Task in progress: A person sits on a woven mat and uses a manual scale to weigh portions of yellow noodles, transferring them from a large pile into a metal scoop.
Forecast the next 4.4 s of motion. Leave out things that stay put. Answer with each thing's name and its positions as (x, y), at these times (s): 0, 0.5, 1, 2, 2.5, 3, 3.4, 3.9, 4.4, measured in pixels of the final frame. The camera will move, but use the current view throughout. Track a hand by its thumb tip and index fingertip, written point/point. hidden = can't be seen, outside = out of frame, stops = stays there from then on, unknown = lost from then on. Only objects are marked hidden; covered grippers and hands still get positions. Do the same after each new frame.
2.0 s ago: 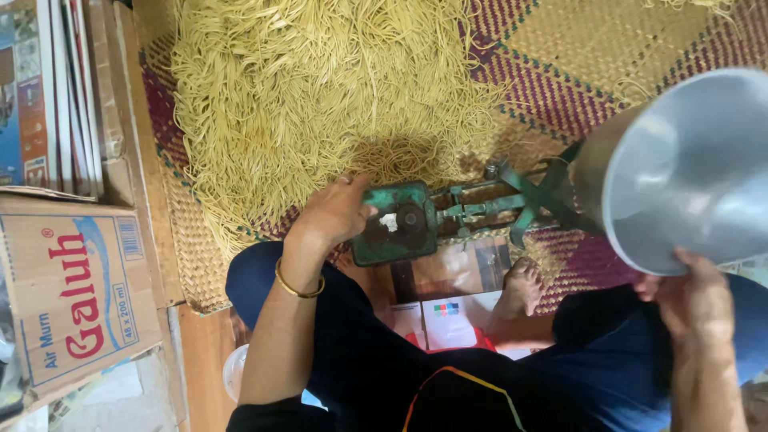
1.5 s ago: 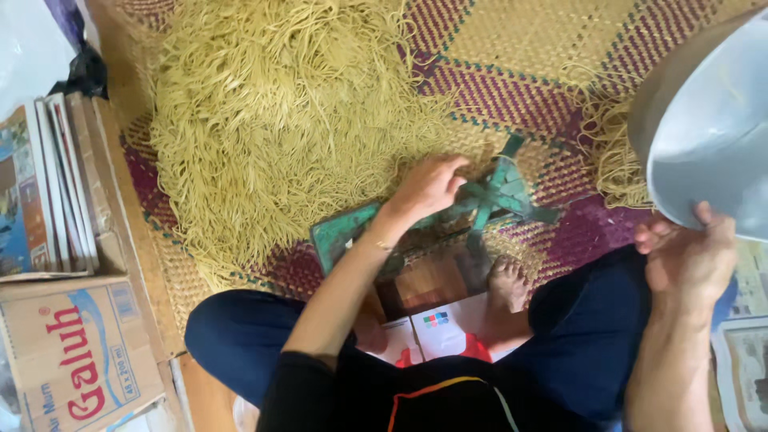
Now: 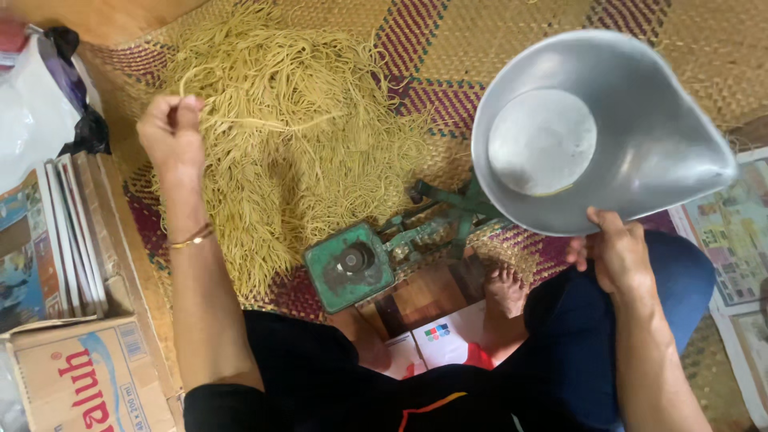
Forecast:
metal scoop: (588, 134) (513, 182) (507, 183) (498, 190) stops
bundle of yellow noodles: hidden hidden hidden (330, 104) (332, 170) (322, 185) (339, 187) (309, 168) (343, 114)
left hand: (197, 104)/(201, 111) (234, 264)/(237, 245) (291, 295)/(268, 297) (349, 289)/(299, 286) (344, 283)/(292, 280) (344, 284)/(289, 280) (346, 286)/(291, 282) (295, 214)/(253, 152) (402, 120)/(372, 73)
right hand: (592, 217)/(586, 236) (543, 236)/(543, 253) (550, 222)/(567, 280) (286, 99)/(290, 58) (347, 194)/(315, 198) (282, 195)/(260, 141) (321, 174)/(300, 171) (294, 157)/(277, 136) (276, 96)/(272, 60)

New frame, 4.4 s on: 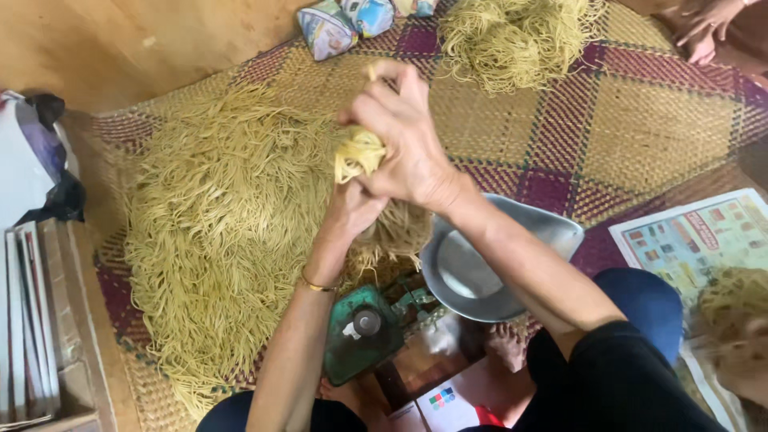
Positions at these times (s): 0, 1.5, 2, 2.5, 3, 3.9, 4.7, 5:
bundle of yellow noodles: (374, 180) (485, 266) (488, 252) (503, 256) (500, 266) (452, 275) stops
small bunch of yellow noodles: hidden hidden hidden hidden (277, 233) (291, 252) (344, 225) (357, 238)
left hand: (440, 185)/(412, 146) (452, 230)/(472, 220) (480, 237)/(470, 203) (436, 197)/(459, 159) (248, 246)/(255, 249) (266, 223)/(264, 219) (351, 221)/(333, 199) (346, 216)/(341, 220)
right hand: (337, 163)/(344, 133) (534, 251)/(523, 214) (510, 214)/(507, 192) (546, 192)/(570, 161) (603, 192)/(612, 188) (432, 191)/(465, 207) (355, 244)/(360, 232) (358, 225)/(366, 220)

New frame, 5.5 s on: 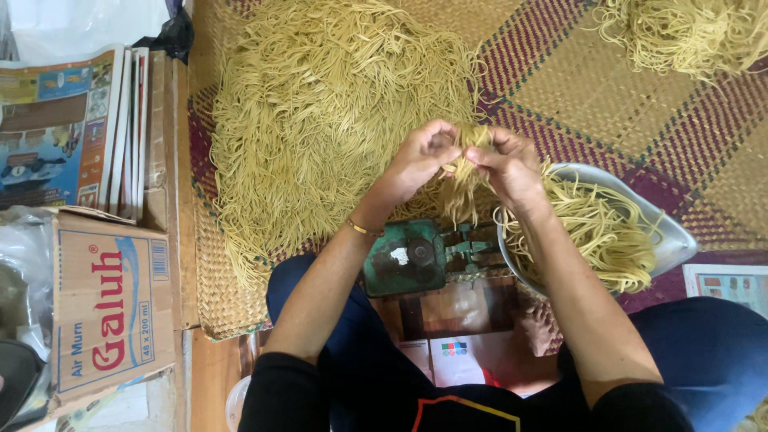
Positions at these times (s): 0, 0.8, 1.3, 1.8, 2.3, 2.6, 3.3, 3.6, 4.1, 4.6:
small bunch of yellow noodles: (463, 168) (375, 169) (341, 166) (375, 123) (413, 156) (418, 163) (433, 166) (424, 165) (397, 178) hidden
left hand: (460, 153)/(461, 137) (337, 154)/(338, 156) (309, 141)/(318, 137) (348, 92)/(361, 91) (401, 128)/(417, 128) (398, 134)/(415, 139) (425, 140)/(434, 129) (408, 153)/(427, 145) (426, 170)/(443, 126) (495, 187)/(495, 195)

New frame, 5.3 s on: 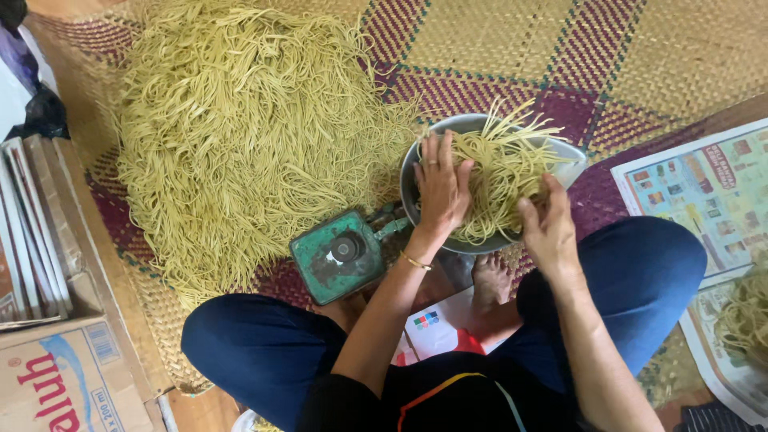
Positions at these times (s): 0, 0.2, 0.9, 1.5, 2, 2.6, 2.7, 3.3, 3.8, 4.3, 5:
bundle of yellow noodles: (494, 178) (486, 179) (473, 180) (716, 49) (645, 51) (570, 88) stops
bundle of yellow noodles: hidden hidden hidden hidden hidden (338, 153) (341, 145) (330, 114) (303, 135) (321, 157) (302, 149)
left hand: (471, 166)/(450, 135) (468, 173)/(439, 149) (458, 162)/(449, 164) (722, 60)/outside (360, 217)/(360, 189) (303, 298)/(296, 261) (297, 317)/(288, 275) (350, 318)/(343, 307) (301, 321)/(301, 288) (288, 332)/(297, 300) (266, 311)/(264, 278)
right hand: (524, 203)/(550, 177) (504, 204)/(541, 184) (455, 211)/(522, 172) (752, 28)/outside (616, 100)/(619, 82) (328, 171)/(340, 149) (324, 152)/(350, 137) (319, 123)/(342, 83) (314, 202)/(308, 177) (313, 110)/(335, 88) (300, 138)/(299, 106)

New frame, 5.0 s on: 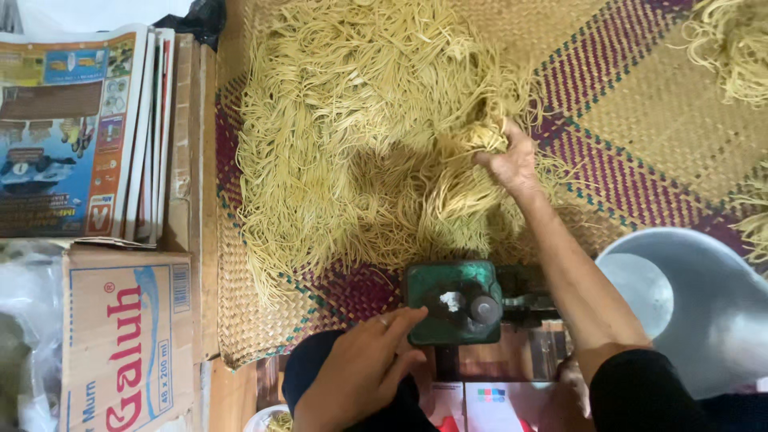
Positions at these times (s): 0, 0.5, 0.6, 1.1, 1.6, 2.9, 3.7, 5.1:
bundle of yellow noodles: (470, 174) (547, 159) (559, 147) (587, 127) outside (637, 292) (651, 272) (653, 284)
left hand: (423, 363)/(428, 321) (585, 213)/(553, 124) (588, 180)/(562, 119) (601, 124)/(606, 79) outside (533, 250)/(562, 218) (604, 147)/(607, 144) (494, 241)/(507, 228)
right hand: (476, 162)/(491, 129) (559, 150)/(595, 128) (585, 136)/(619, 104) (684, 86)/(675, 85) outside (597, 225)/(620, 239) (685, 233)/(708, 196) outside

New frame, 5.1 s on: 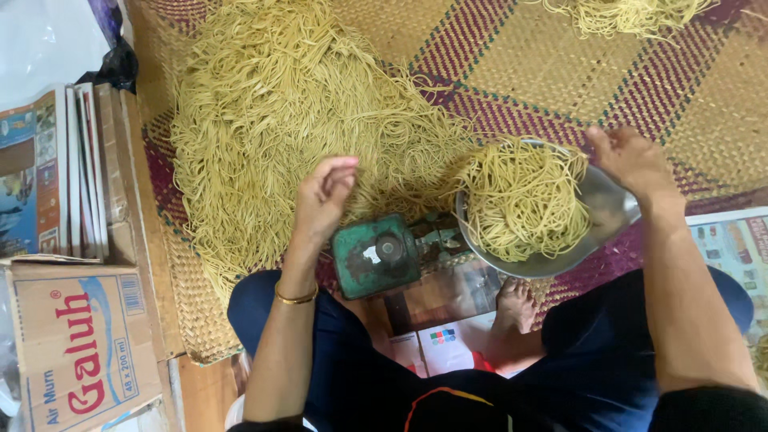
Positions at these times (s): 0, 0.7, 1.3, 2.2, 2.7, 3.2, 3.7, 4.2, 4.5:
bundle of yellow noodles: (522, 198) (523, 200) (520, 182) (546, 201) (523, 205) (523, 205) (526, 206) (511, 215) (522, 206)
left hand: (356, 184)/(360, 170) (349, 183)/(355, 166) (482, 181)/(485, 158) (241, 147)/(245, 145) (309, 179)/(320, 171) (398, 199)/(412, 183) (445, 241)/(448, 176) (418, 199)/(411, 190) (357, 168)/(355, 160)
right hand: (591, 132)/(608, 150) (443, 198)/(449, 187) (517, 146)/(522, 118) (598, 179)/(604, 142) (583, 172)/(583, 161) (524, 125)/(548, 149) (436, 232)/(439, 218) (515, 201)/(511, 180) (564, 171)/(563, 161)

